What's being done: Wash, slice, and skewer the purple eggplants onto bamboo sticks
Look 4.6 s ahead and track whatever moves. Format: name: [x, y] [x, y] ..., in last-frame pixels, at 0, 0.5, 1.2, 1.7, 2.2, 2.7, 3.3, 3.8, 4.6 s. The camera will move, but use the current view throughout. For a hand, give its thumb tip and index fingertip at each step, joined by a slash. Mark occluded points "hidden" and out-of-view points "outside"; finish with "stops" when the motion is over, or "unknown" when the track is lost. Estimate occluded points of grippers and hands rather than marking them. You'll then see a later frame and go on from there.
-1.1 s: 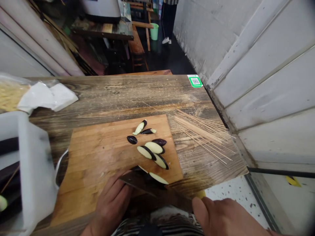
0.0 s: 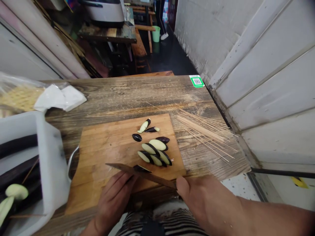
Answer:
cleaver with wooden handle: [153, 178] [161, 187] [148, 159] [157, 175] [161, 170] [151, 159] [153, 169] [154, 169] [145, 165]
purple eggplant piece: [138, 170] [134, 173] [130, 176] [138, 169] [139, 167] [133, 170] [135, 171] stops
right hand: [192, 194]/[182, 193] [201, 201]/[198, 208] [170, 169]/[171, 168] [191, 186]/[187, 190] [191, 176]/[190, 181] [171, 168]/[174, 167] [181, 174]/[183, 176] [174, 173]/[177, 175] [169, 173]/[172, 172]

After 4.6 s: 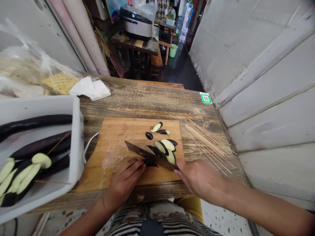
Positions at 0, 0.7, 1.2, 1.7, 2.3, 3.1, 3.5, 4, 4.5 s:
cleaver with wooden handle: [157, 159] [162, 163] [153, 155] [154, 167] [157, 172] [134, 157] [112, 145] [109, 136] [106, 129]
purple eggplant piece: [147, 163] [146, 163] [143, 164] [141, 165] [140, 164] hidden hidden hidden hidden
left hand: [137, 174]/[146, 167] [137, 176]/[146, 168] [137, 174]/[144, 169] [135, 176]/[144, 170] [138, 172]/[141, 167] [117, 183]/[121, 175] [102, 194]/[106, 185] [100, 196]/[109, 187] [104, 196]/[110, 186]
right hand: [177, 170]/[180, 170] [183, 173]/[185, 173] [171, 166]/[174, 165] [176, 175]/[179, 174] [179, 184]/[178, 180] [154, 175]/[154, 157] [118, 170]/[126, 147] unknown

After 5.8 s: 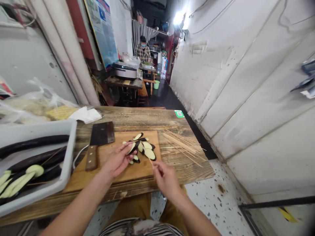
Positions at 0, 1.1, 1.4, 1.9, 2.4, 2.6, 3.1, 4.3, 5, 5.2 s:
bamboo skewer: [154, 167] [150, 178] [150, 179] [151, 178] [151, 177] [151, 177] [151, 183] [152, 178] [168, 176] [170, 180]
oval eggplant slice: [131, 148] [132, 152] [133, 153] [135, 154] [136, 153] [137, 154] [137, 156] [140, 160] [166, 171] [168, 175]
left hand: [134, 147]/[134, 143] [133, 150]/[134, 146] [134, 151]/[136, 147] [136, 152]/[138, 149] [136, 149]/[139, 146] [138, 150]/[139, 148] [139, 150]/[139, 151] [144, 156]/[144, 156] [150, 159]/[151, 152] [145, 155]/[153, 152]
right hand: [155, 166]/[151, 165] [151, 179]/[143, 183] [151, 180]/[143, 179] [150, 176]/[144, 173] [151, 178]/[144, 176] [151, 177]/[144, 176] [150, 184]/[143, 180] [150, 175]/[144, 178] [168, 177]/[163, 181] [171, 181]/[167, 185]

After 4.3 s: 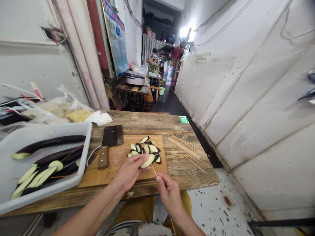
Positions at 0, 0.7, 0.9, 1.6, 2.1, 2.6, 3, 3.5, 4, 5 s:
bamboo skewer: [158, 178] [173, 178] [175, 183] [161, 190] [162, 191] [163, 192] [162, 192] [162, 195] stops
oval eggplant slice: [148, 161] [171, 173] [173, 178] [158, 187] [160, 187] [160, 187] stops
oval eggplant slice: [154, 149] [154, 149] [156, 150] [144, 150] [140, 153] [141, 151] [144, 150] [144, 150] [144, 150] [147, 151]
left hand: [152, 156]/[151, 157] [156, 160]/[157, 155] [151, 157]/[159, 154] [142, 150]/[143, 147] [145, 154]/[141, 150] [145, 151]/[144, 151] [142, 152]/[144, 149] [142, 150]/[144, 148] [143, 150]/[145, 148] [145, 151]/[148, 149]
right hand: [157, 175]/[151, 178] [173, 179]/[168, 183] [176, 183]/[171, 187] [163, 191]/[158, 198] [164, 192]/[159, 197] [164, 193]/[159, 199] [163, 192]/[159, 199] [163, 197]/[159, 204] [164, 197]/[158, 204] [165, 194]/[159, 202]

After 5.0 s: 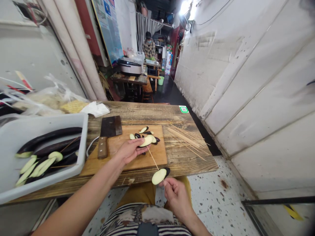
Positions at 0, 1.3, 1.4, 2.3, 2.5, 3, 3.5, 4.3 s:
bamboo skewer: [163, 180] [160, 178] [161, 177] [169, 165] [171, 167] [168, 175] [163, 179] [164, 180]
oval eggplant slice: [160, 176] [158, 174] [158, 173] [167, 159] [170, 162] [166, 169] [160, 174] [161, 175]
oval eggplant slice: [146, 141] [149, 142] [149, 142] [166, 151] [169, 152] [164, 159] [158, 163] [158, 164]
oval eggplant slice: [154, 140] [154, 140] [154, 140] [154, 140] [154, 140] [148, 134] [145, 140] [147, 140]
left hand: [144, 141]/[147, 139] [146, 141]/[148, 139] [147, 141]/[148, 139] [148, 142]/[150, 137] [149, 143]/[156, 136] [152, 136]/[152, 133] [147, 141]/[147, 139] [146, 140]/[145, 139]
right hand: [164, 181]/[159, 187] [161, 179]/[155, 184] [161, 178]/[156, 184] [170, 166]/[166, 170] [173, 167]/[168, 171] [170, 175]/[164, 179] [165, 179]/[160, 184] [165, 181]/[160, 185]

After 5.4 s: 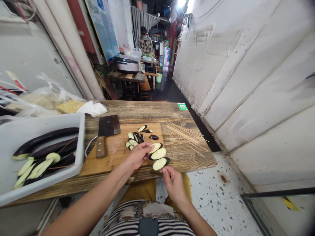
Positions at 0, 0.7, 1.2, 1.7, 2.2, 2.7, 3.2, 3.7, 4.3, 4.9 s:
bamboo skewer: [162, 169] [168, 166] [167, 168] [163, 174] [164, 178] [166, 177] [166, 176] [165, 176] [164, 176] [159, 176]
oval eggplant slice: [160, 164] [166, 161] [166, 162] [161, 169] [162, 173] [164, 172] [164, 170] [162, 170] [162, 171] [157, 171]
oval eggplant slice: [158, 154] [165, 152] [164, 153] [159, 159] [160, 163] [161, 161] [163, 160] [160, 160] [160, 161] [155, 160]
oval eggplant slice: [155, 147] [162, 146] [161, 148] [154, 153] [155, 156] [157, 155] [158, 153] [156, 154] [155, 154] [150, 153]
oval eggplant slice: [134, 143] [134, 143] [138, 145] [146, 138] stops
oval eggplant slice: hidden hidden hidden [140, 147] [141, 146] [148, 136] stops
left hand: [157, 146]/[155, 146] [134, 142]/[134, 141] [132, 145]/[132, 143] [137, 149]/[138, 147] [139, 147]/[138, 145] [146, 135]/[146, 134] [130, 137]/[132, 136] [133, 144]/[132, 141] [131, 142]/[133, 140] [130, 136]/[129, 135]
right hand: [163, 169]/[159, 173] [169, 166]/[165, 170] [168, 167]/[164, 171] [165, 174]/[160, 178] [165, 178]/[162, 183] [167, 178]/[163, 182] [168, 176]/[163, 180] [165, 176]/[161, 181] [165, 176]/[161, 182] [161, 175]/[156, 181]

